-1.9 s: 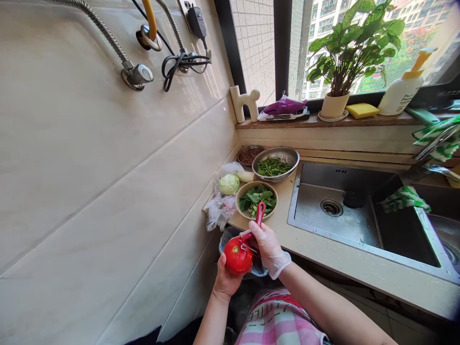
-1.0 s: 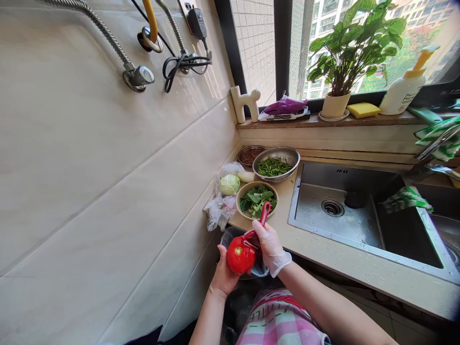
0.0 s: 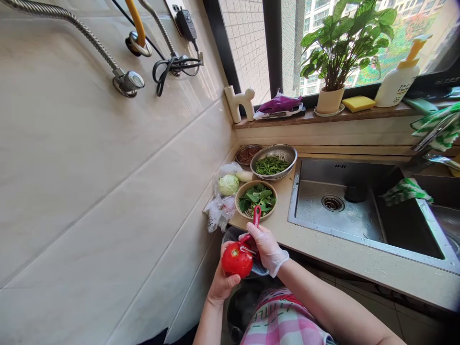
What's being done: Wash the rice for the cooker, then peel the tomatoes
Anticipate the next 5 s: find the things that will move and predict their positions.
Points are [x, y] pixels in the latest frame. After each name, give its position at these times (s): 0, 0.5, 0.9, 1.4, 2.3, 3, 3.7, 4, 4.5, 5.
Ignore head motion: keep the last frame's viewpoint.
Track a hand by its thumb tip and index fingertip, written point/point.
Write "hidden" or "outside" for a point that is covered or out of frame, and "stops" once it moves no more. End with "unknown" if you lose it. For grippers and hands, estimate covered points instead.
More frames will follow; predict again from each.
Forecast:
red tomato: [236, 261] [239, 253] [236, 258] [238, 261] [237, 259] [225, 264] [237, 268] [235, 268] [233, 264] [235, 269]
red vegetable peeler: [254, 228] [261, 224] [257, 225] [257, 226] [243, 245] [255, 233] [252, 237] [255, 234] [248, 235] [247, 235]
left hand: [237, 279]/[233, 245] [236, 270]/[230, 241] [243, 269]/[230, 245] [239, 279]/[233, 245] [245, 262]/[236, 251] [224, 276]/[221, 253] [245, 279]/[229, 253] [241, 278]/[226, 256] [239, 269]/[228, 251] [233, 285]/[231, 252]
right hand: [246, 221]/[249, 230] [254, 218]/[253, 227] [249, 222]/[250, 231] [250, 220]/[252, 229] [242, 249]/[240, 249] [251, 225]/[252, 231] [248, 233]/[248, 240] [252, 224]/[252, 232] [245, 229]/[243, 237] [244, 226]/[243, 236]

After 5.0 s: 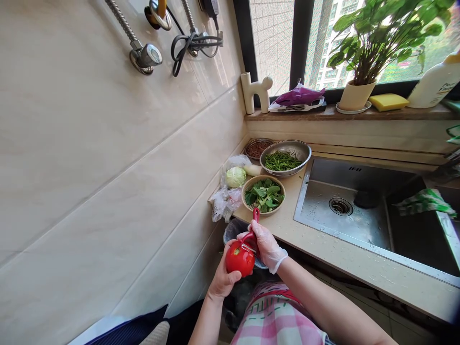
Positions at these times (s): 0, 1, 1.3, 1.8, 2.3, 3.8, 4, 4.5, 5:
red tomato: [239, 260] [235, 262] [237, 263] [231, 248] [233, 252] [233, 258] [234, 261] [236, 260] [234, 266]
left hand: [238, 274]/[236, 243] [236, 279]/[230, 244] [234, 286]/[235, 245] [240, 259]/[226, 238] [240, 265]/[227, 241] [237, 271]/[227, 244] [235, 277]/[229, 247] [236, 277]/[231, 246] [231, 284]/[230, 249]
right hand: [252, 219]/[250, 229] [250, 221]/[249, 232] [249, 218]/[249, 228] [255, 217]/[253, 225] [247, 223]/[246, 226] [246, 229]/[247, 235] [252, 221]/[253, 228] [252, 225]/[251, 234] [247, 224]/[249, 233]

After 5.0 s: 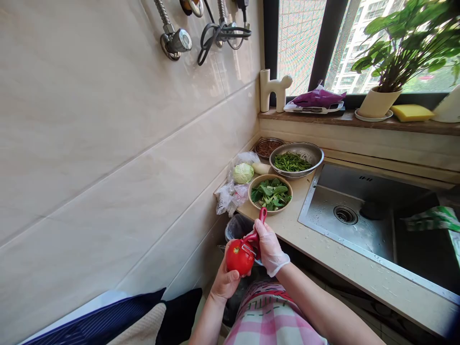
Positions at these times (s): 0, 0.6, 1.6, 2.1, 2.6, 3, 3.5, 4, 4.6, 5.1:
red tomato: [239, 258] [240, 250] [238, 252] [239, 253] [239, 251] [240, 257] [240, 247] [241, 254] [241, 244] [242, 248]
red vegetable peeler: [258, 229] [260, 222] [258, 221] [257, 222] [259, 220] [256, 222] [261, 217] [258, 220] [262, 215] [258, 216]
left hand: [236, 274]/[235, 242] [226, 262]/[235, 236] [237, 269]/[235, 237] [233, 275]/[238, 238] [235, 270]/[238, 234] [226, 278]/[241, 236] [230, 245]/[237, 232] [232, 252]/[240, 235] [233, 240]/[239, 231] [236, 246]/[242, 231]
right hand: [256, 218]/[256, 228] [256, 212]/[257, 223] [253, 210]/[255, 222] [251, 210]/[255, 222] [253, 210]/[253, 221] [252, 211]/[255, 223] [258, 210]/[256, 222] [253, 211]/[254, 224] [258, 207]/[257, 217] [252, 207]/[255, 219]

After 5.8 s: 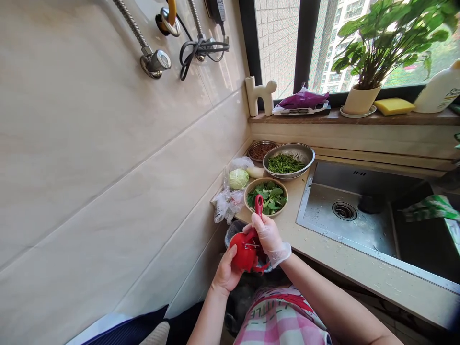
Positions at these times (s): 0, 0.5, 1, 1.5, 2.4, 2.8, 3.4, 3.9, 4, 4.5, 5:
red tomato: [243, 251] [243, 262] [244, 250] [246, 261] [245, 257] [247, 261] [246, 249] [247, 259] [248, 261] [253, 239] [261, 240]
red vegetable peeler: [257, 219] [250, 222] [256, 218] [254, 221] [253, 218] [252, 220] [257, 216] [255, 218] [254, 219] [267, 205] [264, 204]
left hand: [236, 246]/[245, 239] [235, 261]/[245, 241] [240, 248]/[246, 236] [240, 266]/[247, 242] [237, 255]/[245, 236] [238, 264]/[247, 237] [235, 244]/[247, 234] [237, 256]/[248, 237] [238, 257]/[250, 236] [243, 231]/[253, 224] [250, 233]/[260, 223]
right hand: [251, 213]/[251, 224] [243, 215]/[248, 226] [251, 212]/[251, 222] [247, 213]/[252, 224] [246, 211]/[250, 222] [247, 210]/[251, 222] [251, 209]/[250, 222] [247, 210]/[253, 221] [248, 209]/[253, 222] [259, 215]/[259, 220] [258, 204]/[263, 219]

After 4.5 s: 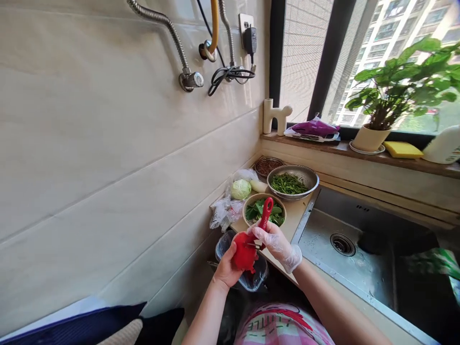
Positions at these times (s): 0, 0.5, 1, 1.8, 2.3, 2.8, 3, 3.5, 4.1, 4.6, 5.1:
red tomato: [244, 252] [251, 255] [234, 256] [231, 246] [231, 247] [216, 247] [209, 246] [211, 259] [235, 259] [240, 259] [241, 264]
red vegetable peeler: [263, 221] [260, 220] [247, 221] [246, 249] [247, 249] [243, 236] [244, 238] [253, 243] [250, 233] [253, 234] [253, 236]
left hand: [235, 242]/[247, 237] [242, 245]/[253, 238] [224, 247]/[242, 240] [230, 246]/[230, 235] [233, 246]/[230, 236] unknown
right hand: [253, 230]/[253, 235] [255, 219]/[257, 234] [239, 215]/[244, 227] [246, 253]/[238, 237] [245, 251]/[239, 239] [236, 244]/[233, 231] [236, 243]/[233, 233] [244, 246]/[247, 245] [245, 230]/[244, 232] [247, 230]/[248, 241] [247, 231]/[250, 241]

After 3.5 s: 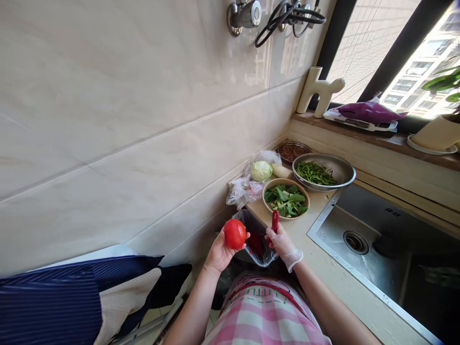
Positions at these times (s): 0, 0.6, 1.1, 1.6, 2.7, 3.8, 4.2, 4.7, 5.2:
red tomato: [234, 234] [261, 238] [265, 240] [267, 245] [266, 241] [262, 247] [263, 239] [262, 243] [259, 249]
red vegetable peeler: [275, 226] [284, 217] [284, 219] [284, 221] [290, 217] [278, 224] [294, 215] [288, 217] [277, 222]
left hand: [224, 232]/[235, 223] [270, 251]/[262, 226] [274, 254]/[269, 228] [271, 260]/[270, 232] [277, 253]/[267, 226] [266, 256]/[264, 231] [270, 253]/[260, 222] [267, 249]/[264, 225] [264, 255]/[263, 233]
right hand: [266, 228]/[268, 227] [280, 213]/[275, 216] [280, 214]/[276, 224] [280, 214]/[278, 225] [287, 212]/[282, 221] [278, 210]/[276, 224] [293, 210]/[284, 220] [285, 208]/[281, 219] [274, 207]/[274, 223]

